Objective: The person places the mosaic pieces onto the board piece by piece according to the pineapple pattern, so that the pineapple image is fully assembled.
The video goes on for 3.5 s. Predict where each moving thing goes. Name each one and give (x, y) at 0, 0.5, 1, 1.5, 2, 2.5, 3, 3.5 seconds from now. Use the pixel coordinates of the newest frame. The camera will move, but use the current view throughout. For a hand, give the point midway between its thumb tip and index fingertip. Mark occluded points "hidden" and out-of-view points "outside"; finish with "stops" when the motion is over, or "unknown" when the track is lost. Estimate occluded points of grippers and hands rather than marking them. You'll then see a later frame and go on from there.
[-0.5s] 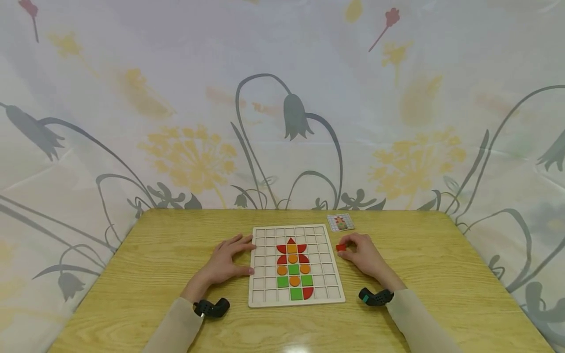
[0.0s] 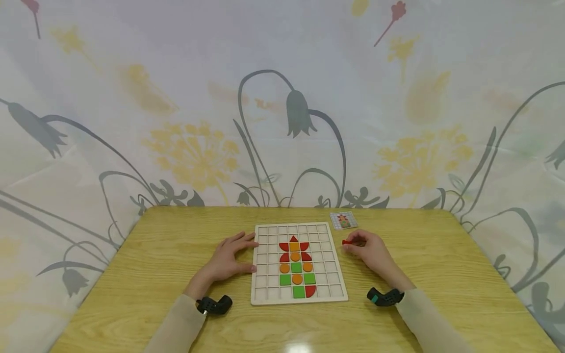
red quarter-circle mosaic piece: (348, 242) (327, 256) (302, 274) (291, 277) (285, 282) (286, 289) stops
right hand: (346, 244) (327, 259) (302, 275) (291, 278) (289, 285) (286, 287) (286, 289) (289, 292)

